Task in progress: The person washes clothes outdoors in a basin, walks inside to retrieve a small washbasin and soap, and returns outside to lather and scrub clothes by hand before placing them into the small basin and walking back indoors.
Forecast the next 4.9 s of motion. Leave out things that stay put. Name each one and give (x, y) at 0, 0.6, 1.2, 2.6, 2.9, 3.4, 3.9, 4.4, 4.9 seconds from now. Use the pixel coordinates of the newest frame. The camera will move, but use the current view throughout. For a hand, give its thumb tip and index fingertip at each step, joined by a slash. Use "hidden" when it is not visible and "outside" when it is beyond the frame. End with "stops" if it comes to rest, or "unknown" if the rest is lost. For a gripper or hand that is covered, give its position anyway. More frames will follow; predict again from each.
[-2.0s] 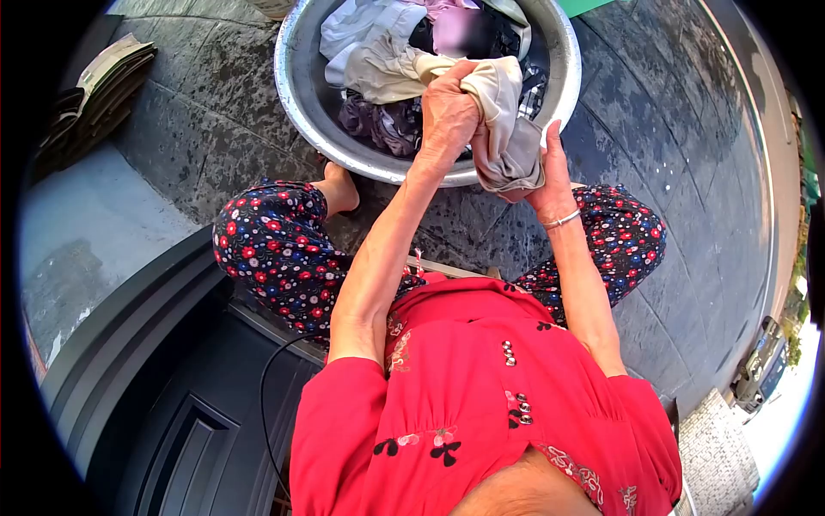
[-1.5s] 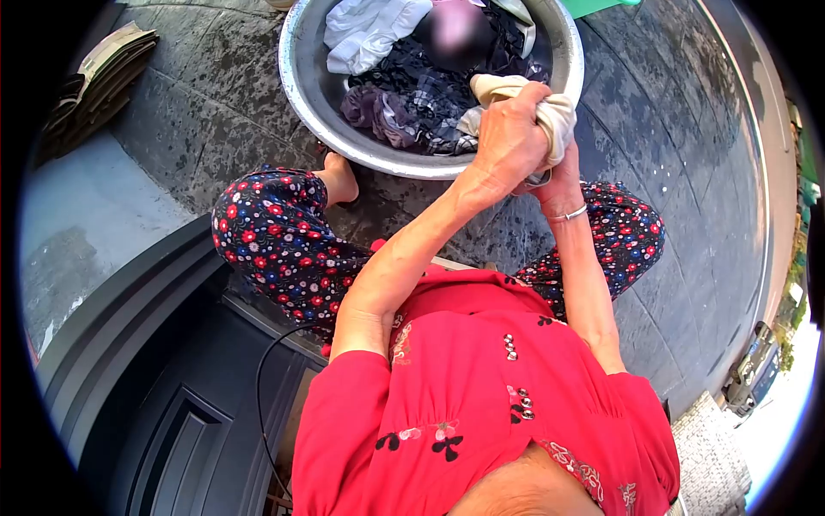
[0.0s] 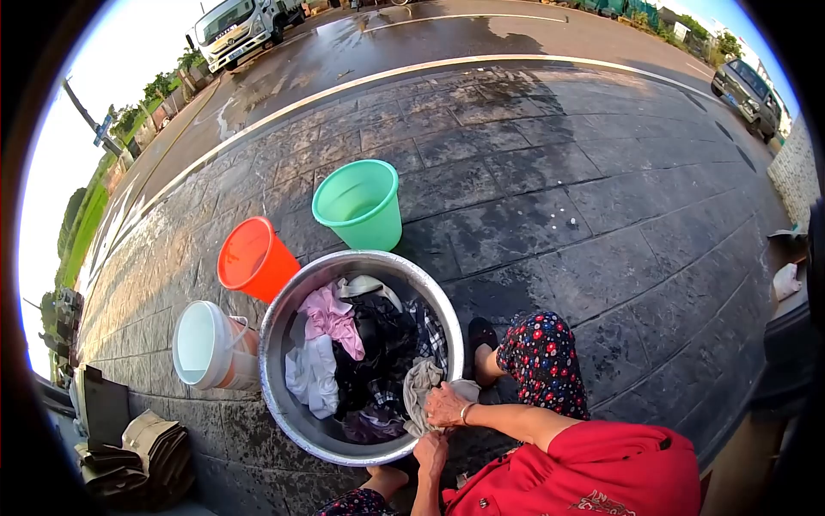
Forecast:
left hand: (444, 435)/(439, 439) (445, 437)/(445, 441) (420, 414)/(417, 414) (397, 404)/(400, 404) (399, 397)/(399, 405) (411, 289)/(407, 300) (397, 332)/(391, 344) (396, 205)/(395, 215) (507, 50)/(511, 57)
right hand: (432, 418)/(435, 411) (407, 391)/(405, 387) (434, 402)/(430, 386) (422, 407)/(411, 388) (418, 394)/(407, 385) (427, 318)/(422, 316) (523, 291)/(515, 294) (719, 251)/(714, 255) (742, 452)/(736, 453)

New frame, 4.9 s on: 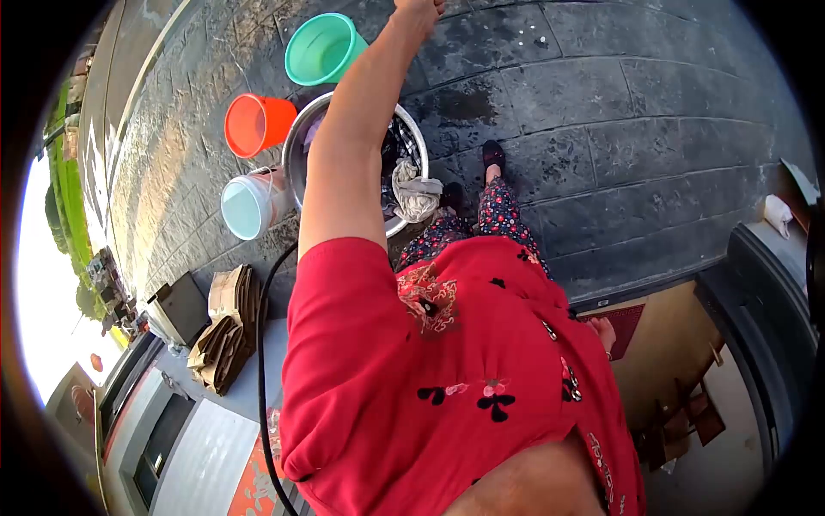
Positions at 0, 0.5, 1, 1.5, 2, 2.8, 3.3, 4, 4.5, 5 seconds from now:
small white soap bar: hidden hidden hidden hidden hidden hidden hidden (726, 383) (738, 385) (752, 373)
left hand: outside outside (492, 39)/(498, 52) (716, 80)/(714, 75) (755, 265)/(757, 261) (724, 358)/(729, 357) (712, 394)/(711, 392) (729, 382)/(725, 384) (740, 383)/(737, 386) (759, 369)/(756, 370)
right hand: (600, 317)/(602, 313) (613, 309)/(610, 306) (673, 269)/(670, 263) (525, 281)/(521, 273) (638, 352)/(634, 345) (642, 331)/(640, 325) (606, 426)/(604, 423) (653, 409)/(652, 407) (676, 413)/(676, 414) (719, 402)/(718, 400)

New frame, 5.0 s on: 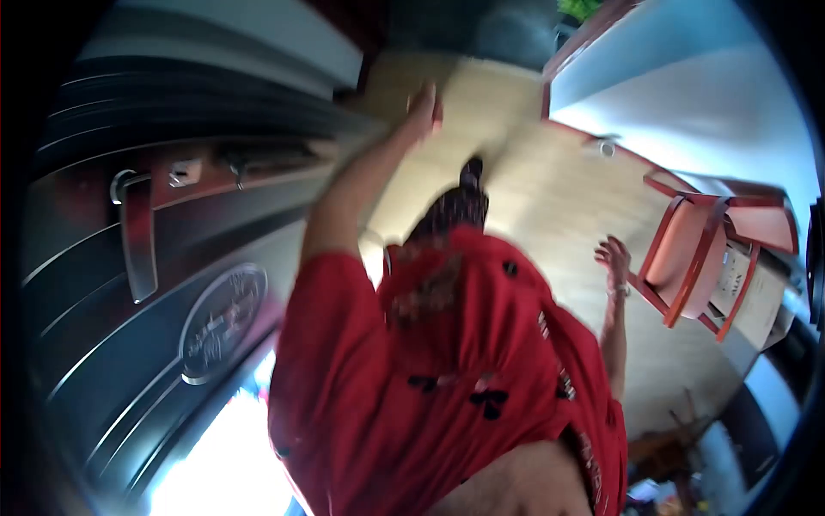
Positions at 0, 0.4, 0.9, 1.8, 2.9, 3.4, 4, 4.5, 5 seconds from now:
small white soap bar: (396, 172) (391, 100) (386, 26) outside outside outside hidden hidden hidden
left hand: (433, 85)/(435, 105) (429, 11)/(432, 26) (383, 13)/(388, 20) outside outside outside unknown
right hand: (610, 241)/(609, 234) (617, 243)/(614, 244) (621, 105)/(618, 108) (596, 88)/(594, 94) (519, 19)/(517, 24) outside outside outside (706, 14)/(705, 11)

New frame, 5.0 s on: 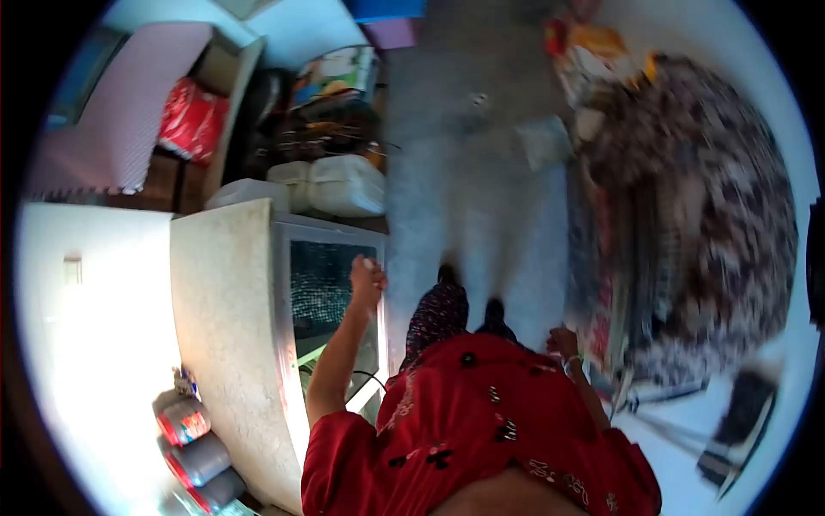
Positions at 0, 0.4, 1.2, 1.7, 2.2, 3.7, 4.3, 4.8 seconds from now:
small pale blue plastic washbasin: hidden hidden outside outside hidden outside outside (475, 96)
small white soap bar: (367, 264) (368, 122) (342, 77) (336, 55) hidden (576, 34) (579, 31) (585, 115)
left hand: (363, 256)/(372, 263) (369, 119)/(367, 121) (335, 75)/(339, 73) (332, 56)/(335, 54) (389, 18)/(390, 22) (580, 44)/(572, 32) (588, 42)/(577, 33) (589, 130)/(581, 120)
right hand: (553, 331)/(550, 334) (558, 234)/(554, 236) (496, 18)/(499, 21) outside outside outside outside/(410, 1) (432, 86)/(436, 94)

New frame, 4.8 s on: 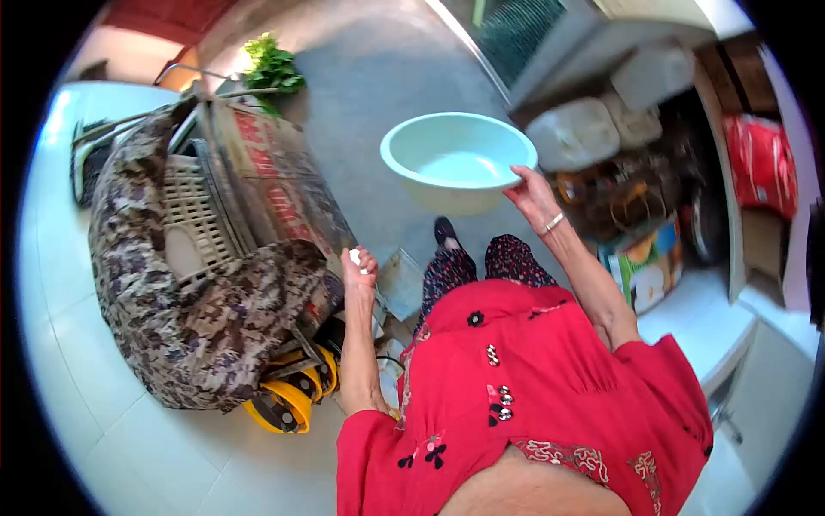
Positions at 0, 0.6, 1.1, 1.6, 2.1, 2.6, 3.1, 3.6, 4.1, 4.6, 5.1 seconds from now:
small pale blue plastic washbasin: (458, 157) outside outside outside outside (136, 20) (114, 43) (98, 66) (79, 123) (76, 145) (73, 164)
small white soap bar: (357, 259) (281, 103) (229, 47) (192, 18) hidden hidden hidden hidden hidden (79, 167) hidden
left hand: (346, 247)/(358, 249) (287, 94)/(286, 95) (222, 46)/(229, 41) (188, 18)/(191, 16) outside/(163, 3) (138, 37)/(136, 45) (107, 76)/(108, 80) (105, 88)/(107, 88) (103, 110)/(105, 112) (78, 170)/(80, 166) (96, 193)/(96, 186)
right hand: (516, 165)/(508, 165) (416, 1)/(417, 2) outside outside outside (147, 5)/(148, 8) (129, 29)/(129, 32) (110, 55)/(110, 57) (90, 105)/(90, 108) (84, 130)/(84, 131) (78, 148)/(78, 148)

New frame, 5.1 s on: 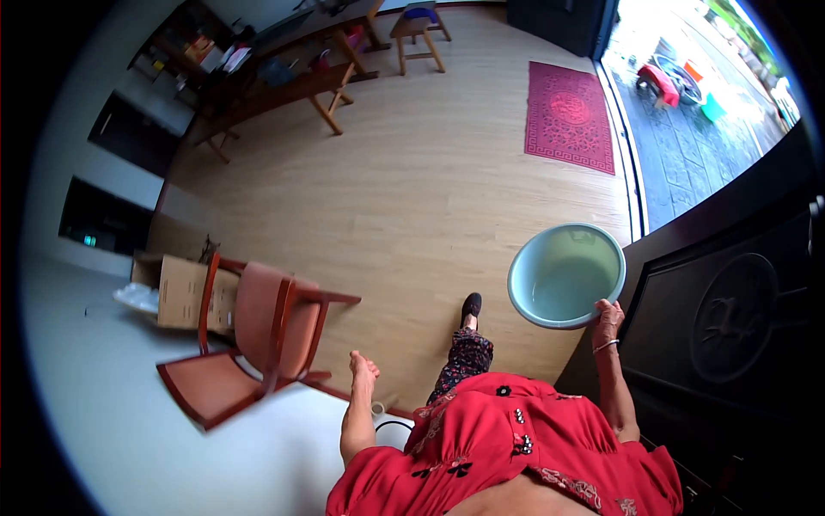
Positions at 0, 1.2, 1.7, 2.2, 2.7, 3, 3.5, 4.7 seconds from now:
small pale blue plastic washbasin: (566, 276) (661, 121) (674, 141) (682, 141) (723, 118) (727, 115) (726, 112) (711, 102)
small white soap bar: hidden hidden (592, 32) (619, 34) (647, 47) (649, 50) (664, 45) hidden
left hand: (354, 348)/(363, 360) (481, 75)/(485, 77) (594, 30)/(595, 32) (621, 34)/(621, 33) (649, 45)/(648, 46) (650, 48)/(650, 49) (664, 43)/(664, 44) (684, 73)/(682, 72)
right hand: (601, 303)/(602, 301) (671, 137)/(673, 140) (678, 142)/(680, 150) (689, 144)/(690, 150) (729, 123)/(729, 126) (734, 120)/(735, 123) (733, 116)/(733, 119) (716, 102)/(717, 105)

